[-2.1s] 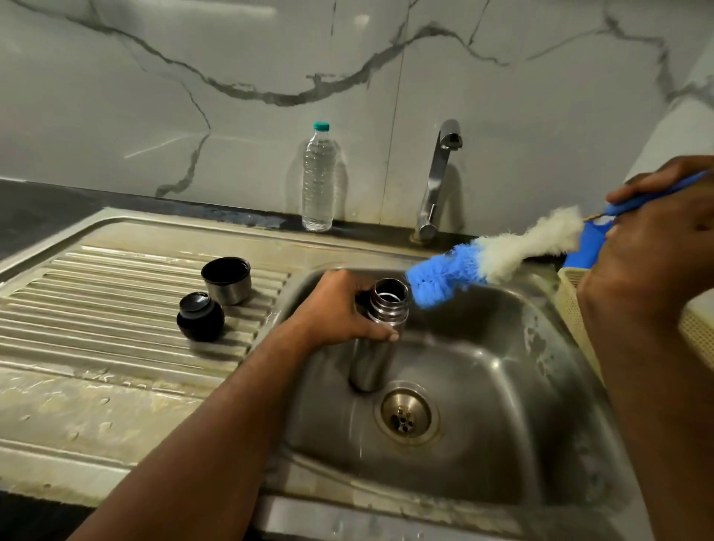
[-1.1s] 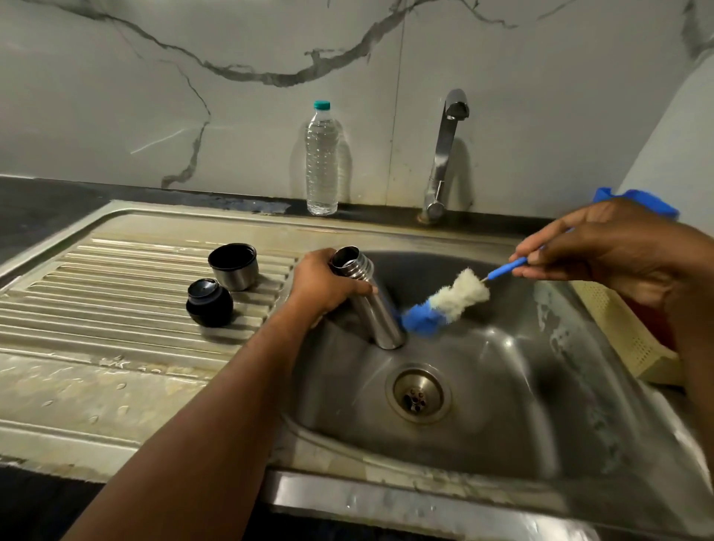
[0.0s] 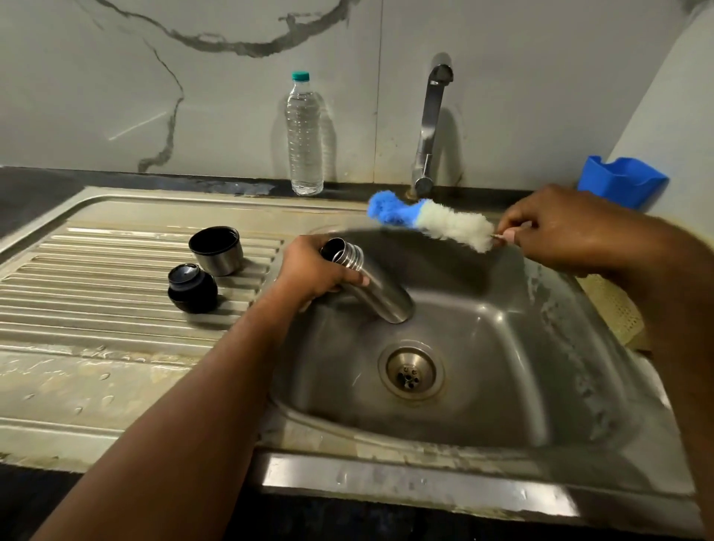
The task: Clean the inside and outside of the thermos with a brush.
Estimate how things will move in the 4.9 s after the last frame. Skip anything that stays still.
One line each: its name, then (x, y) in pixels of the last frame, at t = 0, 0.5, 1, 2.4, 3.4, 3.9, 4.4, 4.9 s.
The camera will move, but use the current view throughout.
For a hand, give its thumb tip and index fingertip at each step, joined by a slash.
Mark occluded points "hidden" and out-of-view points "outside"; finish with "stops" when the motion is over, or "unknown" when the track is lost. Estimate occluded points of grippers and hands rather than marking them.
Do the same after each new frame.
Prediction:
stainless steel thermos: (374, 283) (382, 297) (380, 293) (390, 293) (388, 292) stops
blue and white bottle brush: (463, 228) (455, 292) (438, 304) (477, 305) (484, 306) (435, 298) (474, 306) (463, 302)
left hand: (364, 288)/(343, 255) (367, 314)/(339, 291) (364, 300)/(342, 276) (370, 299)/(349, 287) (367, 275)/(346, 279) (351, 301)/(348, 262) (359, 297)/(349, 273) (363, 287)/(347, 284)
right hand: (506, 238)/(496, 250) (480, 309)/(485, 320) (476, 328)/(486, 350) (495, 321)/(471, 305) (504, 331)/(488, 312) (470, 320)/(440, 298) (506, 322)/(470, 305) (497, 323)/(460, 302)

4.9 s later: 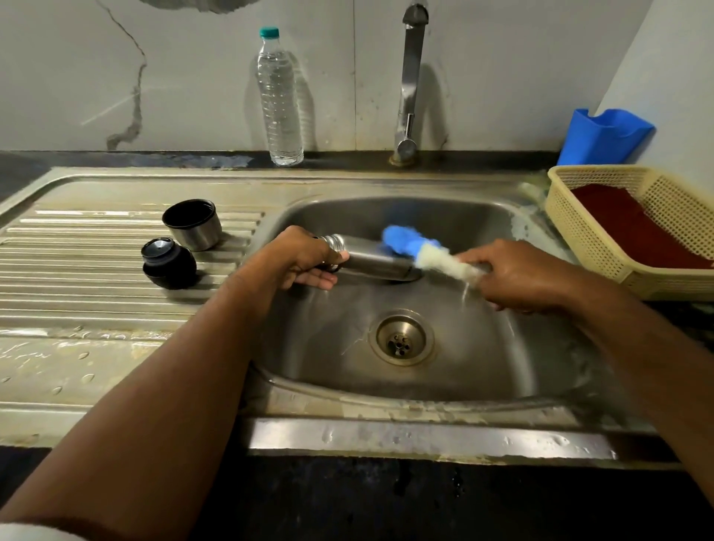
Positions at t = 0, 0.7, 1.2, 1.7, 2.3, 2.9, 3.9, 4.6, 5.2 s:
blue and white bottle brush: (448, 264) (431, 263) (459, 265) (441, 258) (471, 268) (443, 265) (458, 268) (469, 268) (459, 266)
left hand: (348, 256)/(332, 255) (352, 248)/(335, 255) (345, 270)/(338, 251) (355, 254)/(345, 248) (343, 268)/(343, 245) (351, 265)/(337, 253) (351, 246)/(333, 248) (351, 259)/(341, 256) (351, 242)/(335, 258)
right hand: (483, 283)/(446, 265) (464, 280)/(434, 255) (488, 279)/(456, 259) (474, 275)/(441, 249) (496, 286)/(475, 273) (475, 278)/(445, 272) (488, 282)/(452, 264) (494, 282)/(461, 267) (487, 278)/(455, 268)

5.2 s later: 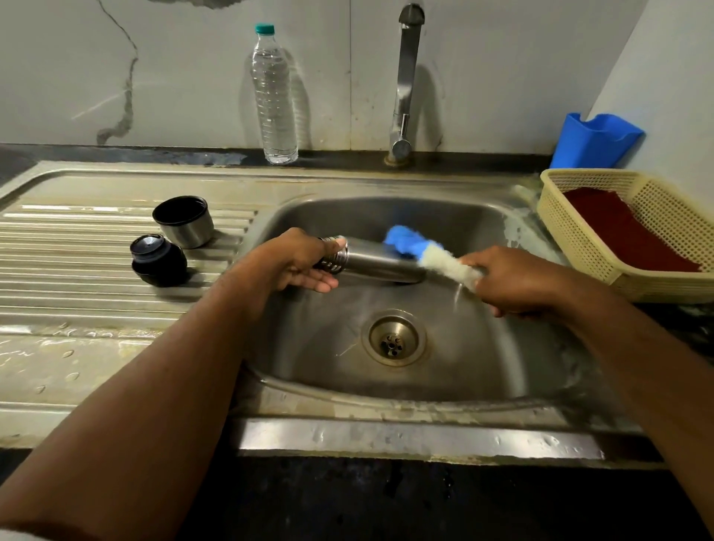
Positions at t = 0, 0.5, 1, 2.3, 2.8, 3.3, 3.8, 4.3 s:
stainless steel thermos: (373, 260) (372, 260) (371, 259) (369, 265) (369, 270) (365, 271) (369, 267) (361, 270)
blue and white bottle brush: (452, 267) (431, 263) (445, 266) (445, 270) (458, 273) (423, 272) (468, 280) (419, 273)
left hand: (345, 242)/(329, 258) (349, 256)/(337, 242) (346, 254)/(333, 256) (340, 243)/(331, 252) (332, 241)/(326, 259) stops
right hand: (479, 279)/(449, 269) (463, 280)/(431, 259) (477, 280)/(444, 266) (477, 280)/(442, 266) (485, 288)/(456, 275) (464, 285)/(423, 262) (498, 296)/(470, 279) (458, 288)/(421, 258)

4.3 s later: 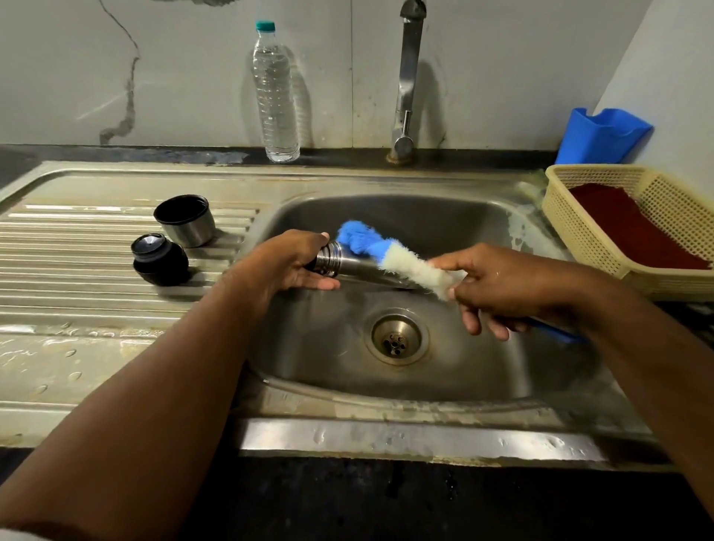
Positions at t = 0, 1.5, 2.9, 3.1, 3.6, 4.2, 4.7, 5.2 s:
stainless steel thermos: (364, 269) (368, 262) (351, 261) (341, 262) (347, 267) (326, 267) stops
blue and white bottle brush: (422, 271) (431, 265) (413, 229) (421, 222) (419, 221) (418, 208) (410, 218) (424, 214)
left hand: (331, 238)/(326, 254) (348, 249)/(329, 250) (345, 214)/(337, 207) (344, 211)/(336, 206) (366, 254)/(332, 205) (365, 237)/(339, 218) (366, 244)/(334, 222) (361, 247)/(339, 231)
right hand: (461, 287)/(424, 256) (471, 279)/(438, 260) (445, 249)/(420, 211) (453, 247)/(420, 207) (452, 247)/(418, 208) (468, 234)/(422, 192) (454, 238)/(416, 197) (465, 238)/(428, 198)

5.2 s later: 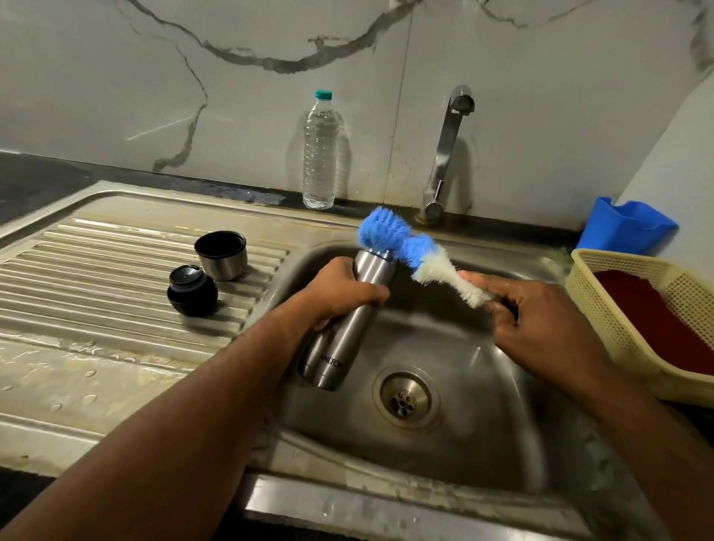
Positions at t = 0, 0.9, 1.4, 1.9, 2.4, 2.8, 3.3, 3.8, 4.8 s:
stainless steel thermos: (350, 318) (351, 314) (352, 312) (356, 308) (355, 305) (356, 305) (350, 307) (354, 306) (360, 302)
blue and white bottle brush: (452, 280) (449, 275) (446, 287) (457, 267) (449, 272) (447, 274) (440, 282) (438, 288) (452, 270)
right hand: (490, 310)/(457, 266) (485, 306)/(459, 264) (485, 312)/(456, 273) (484, 303)/(462, 261) (483, 305)/(460, 263) (480, 307)/(457, 264) (475, 312)/(451, 269) (476, 314)/(450, 273) (486, 304)/(465, 258)

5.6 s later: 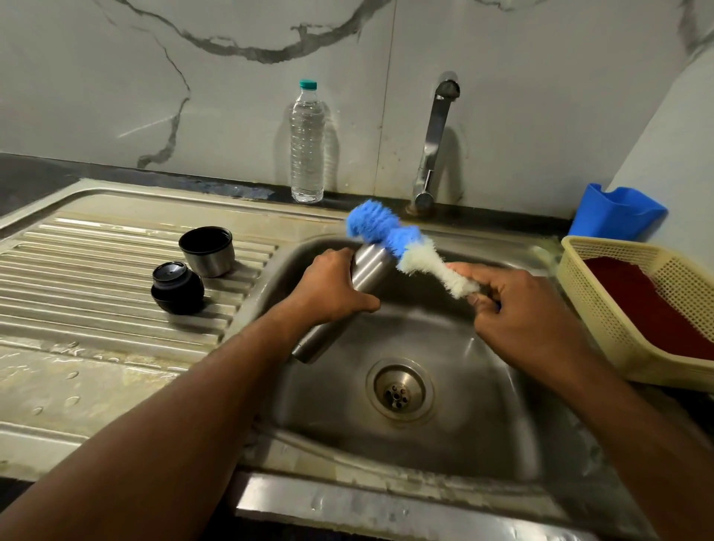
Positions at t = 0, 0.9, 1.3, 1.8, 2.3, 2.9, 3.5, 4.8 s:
stainless steel thermos: (346, 296) (355, 292) (359, 287) (353, 284) (352, 266) (340, 261) (342, 260) (347, 256)
blue and white bottle brush: (437, 269) (447, 253) (443, 250) (446, 266) (453, 260) (417, 281) (436, 266) (443, 258)
left hand: (378, 301)/(358, 264) (384, 293)/(363, 261) (370, 268)/(383, 275) (366, 243)/(382, 266) (346, 244)/(359, 264) (339, 246)/(354, 265) (343, 246)/(357, 268) (343, 249)/(361, 269)
right hand: (476, 297)/(450, 254) (474, 282)/(462, 237) (465, 282)/(455, 237) (466, 291)/(450, 259) (491, 285)/(465, 238) (456, 302)/(427, 262) (467, 292)/(440, 253) (482, 282)/(454, 244)

